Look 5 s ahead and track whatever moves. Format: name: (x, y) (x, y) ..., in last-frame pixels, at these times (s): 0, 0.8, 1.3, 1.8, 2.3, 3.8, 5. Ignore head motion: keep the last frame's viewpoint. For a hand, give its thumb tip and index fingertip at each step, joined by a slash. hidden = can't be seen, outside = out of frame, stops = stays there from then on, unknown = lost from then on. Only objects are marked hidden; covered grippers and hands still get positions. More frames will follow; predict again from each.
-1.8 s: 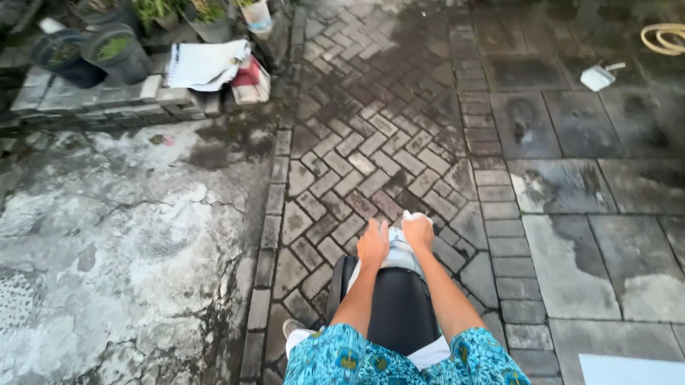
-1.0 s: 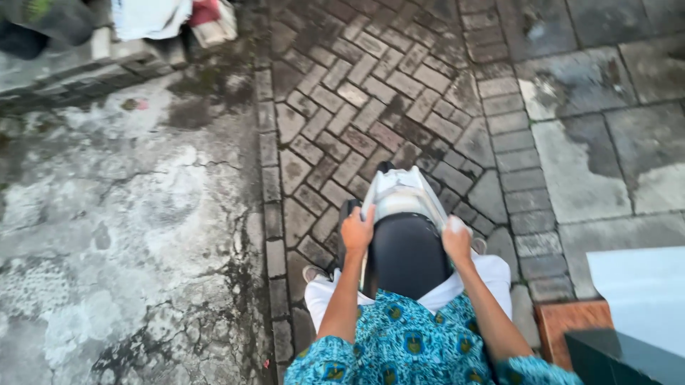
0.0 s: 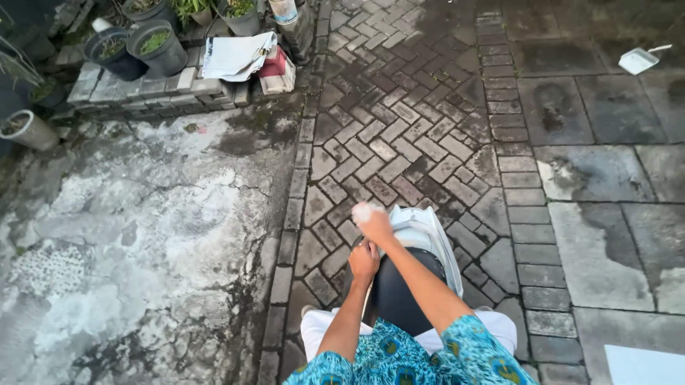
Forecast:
yellow soapy sponge: (363, 213) (373, 226) (359, 213) (395, 210) (385, 205) (392, 216) (413, 226)
left hand: (372, 241)/(371, 242) (373, 217)/(366, 211) (371, 198)/(369, 209) (411, 205)/(393, 205) (398, 206)/(388, 204) (401, 209)/(393, 222) (406, 215)/(400, 199)
right hand: (357, 218)/(355, 213) (384, 212)/(382, 222) (430, 211)/(429, 207) (433, 217)/(437, 221) (432, 218)/(436, 223) (434, 218)/(437, 227) (423, 228)/(417, 212)

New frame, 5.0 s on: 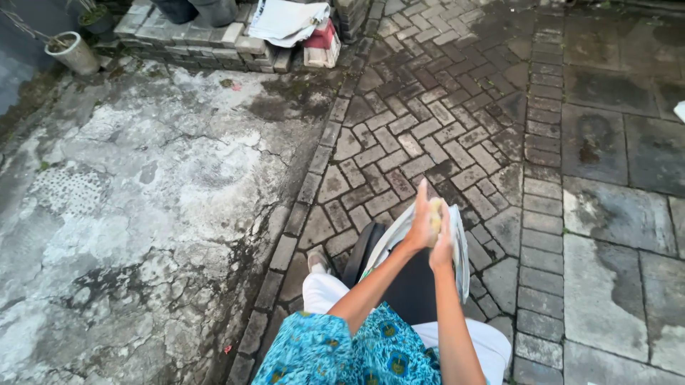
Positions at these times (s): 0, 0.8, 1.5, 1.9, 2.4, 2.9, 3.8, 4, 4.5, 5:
yellow soapy sponge: (435, 214) (446, 210) (453, 229) (453, 233) (456, 238) (462, 261) (444, 199) (442, 196) (420, 195) (427, 189)
left hand: (431, 201)/(428, 185) (421, 199)/(410, 204) (420, 197)/(407, 201) (418, 197)/(406, 202) (418, 197)/(407, 203) (416, 194)/(409, 201) (413, 202)/(405, 211) (412, 202)/(405, 212) (408, 201)/(406, 214) (411, 196)/(407, 214)
right hand: (445, 218)/(442, 201) (438, 206)/(446, 214) (450, 218)/(450, 231) (453, 222)/(450, 235) (452, 229)/(451, 236) (459, 249)/(453, 258) (436, 191)/(442, 201) (433, 190)/(438, 197) (413, 190)/(419, 197) (423, 188)/(431, 191)

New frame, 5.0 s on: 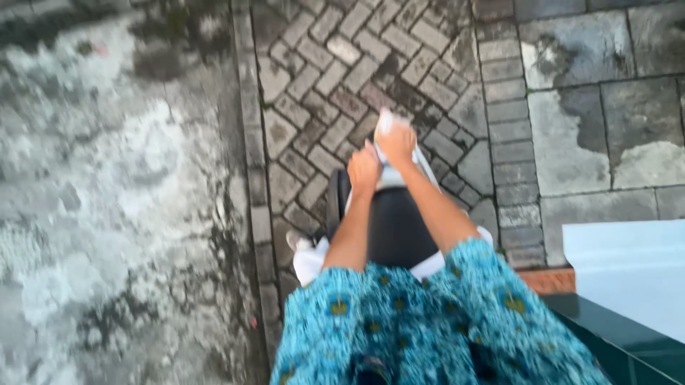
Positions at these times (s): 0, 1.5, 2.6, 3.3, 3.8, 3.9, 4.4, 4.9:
yellow soapy sponge: (386, 125) (424, 140) (451, 150) (458, 170) (394, 124) (384, 133) (392, 121) (429, 120)
left hand: (372, 142)/(374, 161) (364, 161)/(363, 170) (376, 161)/(374, 169) (372, 155)/(371, 164) (370, 160)/(369, 168) (370, 158)/(370, 168) (373, 162)/(372, 172) (375, 160)/(375, 170)
right hand: (381, 126)/(391, 125) (416, 137)/(420, 126) (442, 145)/(442, 136) (456, 159)/(458, 147) (385, 123)/(398, 128) (376, 128)/(391, 137) (384, 110)/(392, 126) (414, 117)/(418, 122)

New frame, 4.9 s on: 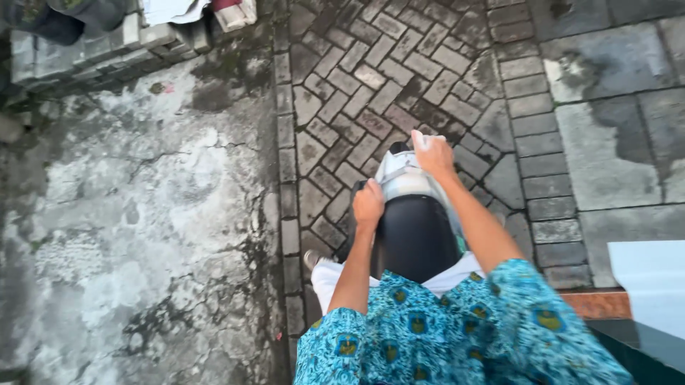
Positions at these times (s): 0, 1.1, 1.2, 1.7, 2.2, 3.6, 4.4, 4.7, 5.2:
yellow soapy sponge: (425, 142) (460, 195) (457, 189) (390, 160) (398, 162) (385, 210) (379, 171) (374, 170) (370, 169)
left hand: (373, 180)/(376, 190) (374, 180)/(374, 188) (373, 180)/(373, 189) (372, 182)/(374, 191) (363, 187)/(365, 189) (383, 177)/(415, 169) (387, 162)/(371, 156) (386, 163)/(370, 165) (377, 161)/(373, 169)
right hand: (410, 139)/(415, 144) (453, 188)/(452, 194) (451, 184)/(452, 186) (379, 161)/(385, 151) (405, 160)/(404, 153) (399, 182)/(388, 213) (410, 159)/(413, 157) (413, 157)/(418, 165) (414, 158)/(420, 165)

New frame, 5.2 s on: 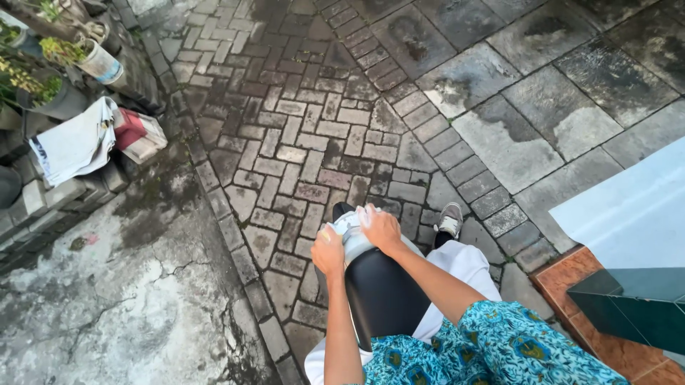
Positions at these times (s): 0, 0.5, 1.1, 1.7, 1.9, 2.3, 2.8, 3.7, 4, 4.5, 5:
yellow soapy sponge: (326, 234) (327, 262) (328, 263) (327, 257) (325, 256) (325, 257) (326, 259) (327, 259) (333, 263) (309, 262) (301, 256)
left hand: (329, 224)/(330, 233) (328, 253)/(328, 257) (328, 253)/(322, 254) (325, 248)/(329, 256) (322, 248)/(327, 257) (321, 248)/(328, 261) (322, 249)/(327, 256) (322, 248)/(328, 257) (344, 254)/(324, 249) (310, 262)/(306, 254) (294, 261)/(286, 252)
right hand: (360, 209)/(368, 212) (362, 212)/(370, 214) (362, 210)/(370, 213) (362, 212)/(370, 214) (362, 212)/(370, 214) (362, 212)/(370, 215) (362, 210)/(370, 212) (362, 210)/(369, 212) (363, 207)/(371, 211) (360, 210)/(362, 202) (380, 245)/(379, 224)

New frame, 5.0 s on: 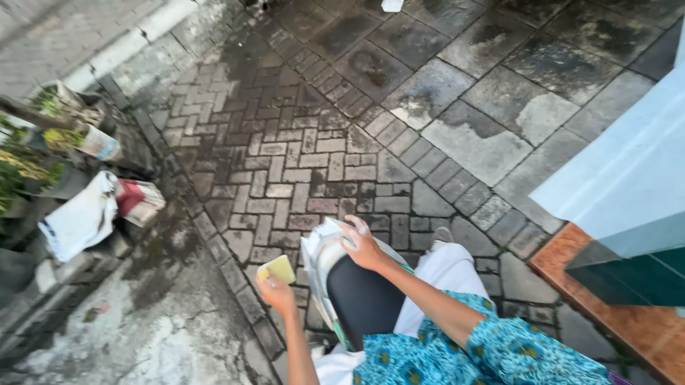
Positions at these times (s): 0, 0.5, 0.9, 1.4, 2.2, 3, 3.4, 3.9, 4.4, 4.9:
yellow soapy sponge: (276, 271) (314, 227) (314, 228) (309, 223) (313, 220) (308, 211) (311, 216) (345, 212) (343, 220) (342, 218)
left hand: (270, 276)/(261, 269) (305, 239)/(307, 233) (303, 236)/(303, 243) (303, 234)/(303, 239) (304, 234)/(311, 246) (294, 242)/(305, 253) (295, 247)/(303, 257) (291, 258)/(301, 267) (303, 264)/(311, 273) (300, 252)/(310, 261)
right hand: (340, 242)/(337, 224) (302, 234)/(302, 218) (305, 227)/(311, 224) (302, 223)/(311, 219) (305, 223)/(312, 215) (302, 214)/(309, 210) (304, 219)/(314, 213) (341, 215)/(348, 210) (339, 216)/(344, 216) (337, 213)/(344, 217)

